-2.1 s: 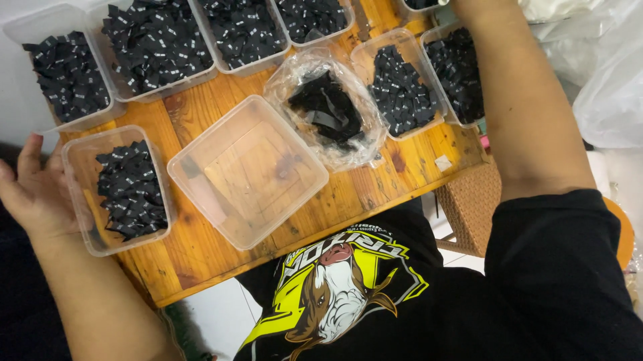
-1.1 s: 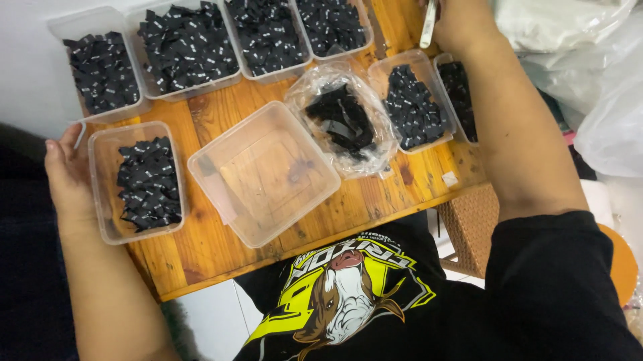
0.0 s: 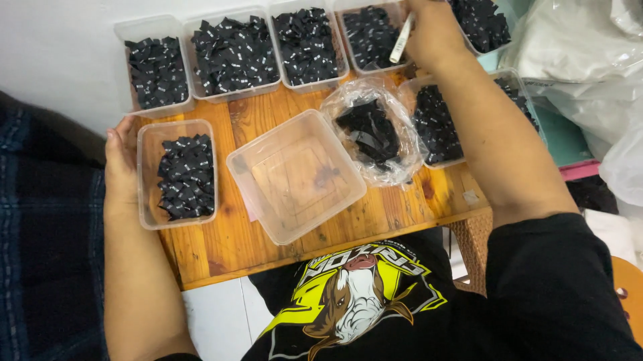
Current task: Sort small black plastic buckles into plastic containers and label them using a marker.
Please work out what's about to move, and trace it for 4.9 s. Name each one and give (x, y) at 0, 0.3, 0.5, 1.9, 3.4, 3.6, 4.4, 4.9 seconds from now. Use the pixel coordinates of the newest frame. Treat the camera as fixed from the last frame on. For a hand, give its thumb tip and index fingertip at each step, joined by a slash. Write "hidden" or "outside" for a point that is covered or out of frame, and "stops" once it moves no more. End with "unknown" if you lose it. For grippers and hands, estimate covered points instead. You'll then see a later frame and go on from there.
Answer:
white marker with black cap: (402, 39) (438, 39) (447, 35) (465, 24) (399, 32) (406, 32) (285, 85) (328, 74)
clear rectangular tub of black pieces: (156, 68) (156, 68) (156, 68) (156, 68) (156, 68) (156, 68) (156, 68) (202, 61)
wide clear tub of black pieces: (234, 54) (234, 54) (234, 54) (234, 54) (234, 54) (234, 54) (246, 51) (296, 41)
clear rectangular tub of black pieces: (306, 45) (306, 45) (306, 45) (306, 45) (360, 41) (369, 41) (380, 36) (380, 36)
clear rectangular tub of black pieces: (373, 37) (416, 33) (422, 33) (423, 33) (350, 38) stops
left hand: (107, 132)/(135, 112) (108, 132)/(136, 112) (107, 135)/(137, 111) (108, 133)/(136, 115) (106, 134)/(136, 114) (105, 136)/(137, 115) (128, 98)/(116, 84) (175, 83)/(188, 96)
right hand: (424, 35)/(408, 26) (460, 30)/(446, 16) (469, 29)/(462, 15) (482, 18)/(470, 12) (409, 41)/(400, 25) (415, 40)/(407, 22) (309, 72)/(282, 81) (339, 79)/(327, 65)

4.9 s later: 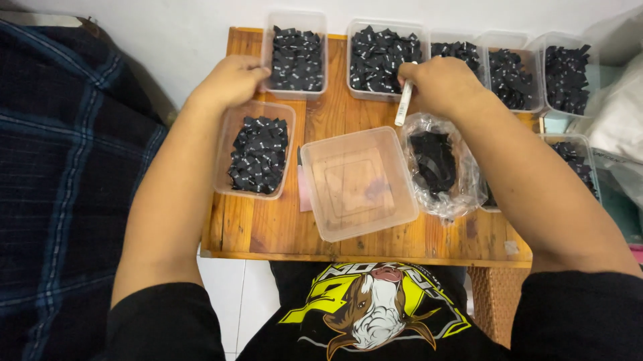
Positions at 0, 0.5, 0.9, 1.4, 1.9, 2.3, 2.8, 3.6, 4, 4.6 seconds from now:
white marker with black cap: (406, 97) (428, 78) (493, 132) (540, 179) (538, 203) (509, 220) (476, 225) (504, 221) (531, 223) (499, 209)
square clear plastic container: (359, 183) (359, 183) (359, 183) (359, 183) (359, 183) (359, 183) (377, 201) (375, 210) stops
clear rectangular tub of black pieces: (256, 150) (256, 150) (256, 150) (256, 158) (263, 80) (265, 64) stops
clear rectangular tub of black pieces: (295, 56) (319, 60) (326, 61) stops
clear rectangular plastic tub: (510, 172) (510, 172) (510, 172) (510, 172) (510, 172) (510, 172) (510, 172) (553, 175) (596, 182) (516, 169)
left hand: (268, 69)/(273, 84) (289, 67)/(287, 64) (254, 214)/(236, 112) (285, 206)/(233, 124) (284, 126)/(233, 47) (264, 79)/(227, 42) (340, 169)/(353, 146) (389, 165)/(392, 135) (403, 153)/(403, 118) (424, 115)/(420, 89)
right hand: (416, 104)/(408, 89) (410, 86)/(421, 78) (468, 131)/(482, 115) (503, 167)/(524, 155) (503, 201)/(522, 190) (480, 219)/(500, 204) (454, 224)/(469, 210) (497, 215)/(505, 207) (511, 204)/(526, 209) (477, 203)/(482, 207)

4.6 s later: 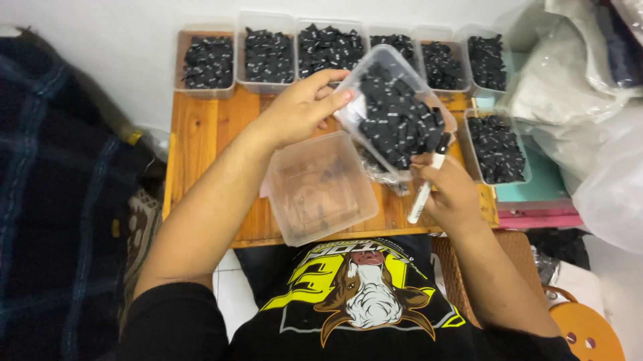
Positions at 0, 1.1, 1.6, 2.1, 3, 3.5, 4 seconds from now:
white marker with black cap: (430, 178) (395, 166) (400, 166) (405, 157) (502, 146) (436, 157) (470, 138)
clear rectangular plastic tub: (395, 110) (307, 148) (305, 156) (306, 135) (386, 132) (382, 131) (373, 113)
left hand: (350, 97)/(350, 78) (279, 144)/(290, 127) (278, 149)/(288, 139) (281, 133)/(278, 112) (358, 165)/(373, 134) (353, 165)/(369, 143) (333, 139)/(339, 108)
right hand: (412, 177)/(416, 179) (373, 164)/(388, 162) (375, 162)/(391, 163) (376, 151)/(396, 147) (471, 145)/(500, 141) (418, 176)/(433, 138) (442, 134)/(463, 119)

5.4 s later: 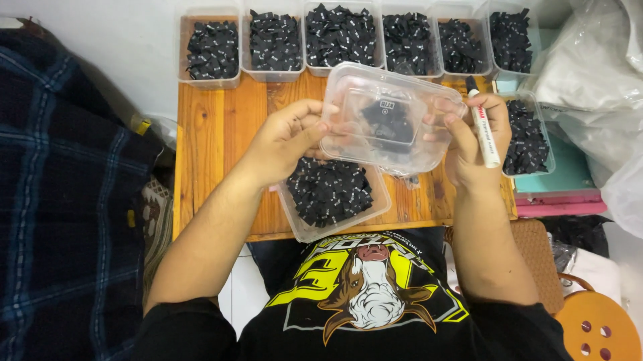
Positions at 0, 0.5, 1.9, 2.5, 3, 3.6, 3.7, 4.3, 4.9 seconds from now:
white marker with black cap: (482, 123) (493, 121) (444, 178) (468, 184) (480, 192) (469, 179) (453, 163) (244, 93) (224, 97)
clear rectangular plastic tub: (392, 118) (391, 122) (255, 67) (299, 80) (298, 62) (104, 61) (102, 68) (76, 55) (88, 44)
clear plastic bag of black pieces: (392, 130) (392, 130) (406, 129) (432, 132) stops
left hand: (324, 127)/(336, 109) (318, 133)/(326, 100) (184, 92)/(198, 65) (232, 92)/(237, 65) (241, 100)/(225, 52) (125, 99)/(79, 98) (119, 103)/(79, 104) (123, 85)/(43, 95) (129, 79)/(63, 85)
right hand: (449, 112)/(472, 103) (454, 110)/(480, 100) (416, 174)/(427, 165) (444, 178)/(454, 170) (447, 184)/(463, 175) (438, 171)/(457, 161) (422, 153)/(439, 142) (248, 98)/(234, 87) (226, 84)/(207, 83)

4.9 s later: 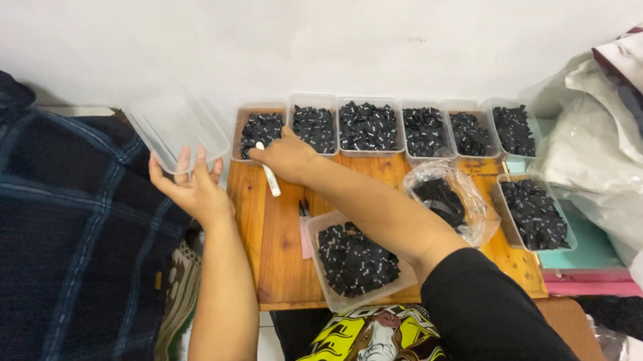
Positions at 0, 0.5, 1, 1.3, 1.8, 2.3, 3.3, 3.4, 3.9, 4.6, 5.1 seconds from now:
white marker with black cap: (268, 169) (271, 162) (344, 154) (358, 151) (353, 182) (374, 215) (453, 193) (464, 188) (452, 192) (454, 211) (458, 213)
clear rectangular tub of black pieces: (259, 131) (255, 121) (309, 106) (318, 98) (307, 125) (322, 158) (369, 165) (376, 166) (378, 158) (413, 178) (451, 166)
clear rectangular plastic tub: (176, 130) (169, 136) (245, 137) (295, 132) (308, 156) (325, 164) (373, 170) (379, 170) (380, 162) (413, 181) (448, 172)
left hand: (200, 156)/(150, 160) (195, 158)/(146, 165) (256, 161)/(205, 153) (303, 169)/(263, 143) (330, 193)/(291, 162) (308, 211)/(299, 175) (360, 211)/(341, 165) (355, 191)/(340, 157) (359, 182)/(330, 151) (369, 170)/(373, 156) (444, 206)/(412, 117)
right hand: (271, 160)/(255, 158) (279, 152)/(255, 146) (338, 150)/(333, 145) (348, 153)/(347, 149) (347, 175)/(339, 175) (364, 205)/(359, 207) (435, 171)/(434, 175) (440, 167)/(438, 172) (433, 177)/(439, 176) (439, 204)/(409, 181) (440, 203)/(423, 178)

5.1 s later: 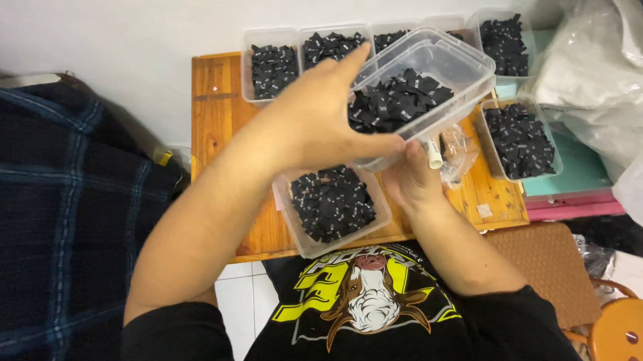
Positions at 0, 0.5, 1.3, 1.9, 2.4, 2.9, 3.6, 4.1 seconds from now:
white marker with black cap: (432, 152) (438, 152) (440, 148) (427, 157) (412, 146) (418, 146) (410, 200) (407, 203)
square clear plastic container: (333, 205) (333, 205) (333, 205) (333, 205) (333, 205) (333, 205) (343, 197) (342, 203)
clear rectangular tub of black pieces: (412, 97) (426, 86) (424, 94) (413, 97) (392, 87) (304, 104) (326, 121) (336, 120)
clear rectangular plastic tub: (415, 105) (420, 106) (421, 108) (416, 105) (395, 97) (306, 110) (329, 125) (339, 124)
left hand: (402, 146)/(364, 40) (391, 121)/(376, 10) (380, 130)/(385, 23) (390, 146)/(386, 33) (361, 151)/(367, 30) (287, 148)/(288, 73) (310, 157)/(317, 93) (324, 160)/(331, 97)
right hand: (411, 143)/(394, 116) (414, 139)/(402, 100) (419, 138)/(402, 112) (402, 150)/(397, 128) (390, 145)/(391, 86) (386, 143)/(403, 132) (389, 198)/(401, 192) (387, 200)/(397, 193)

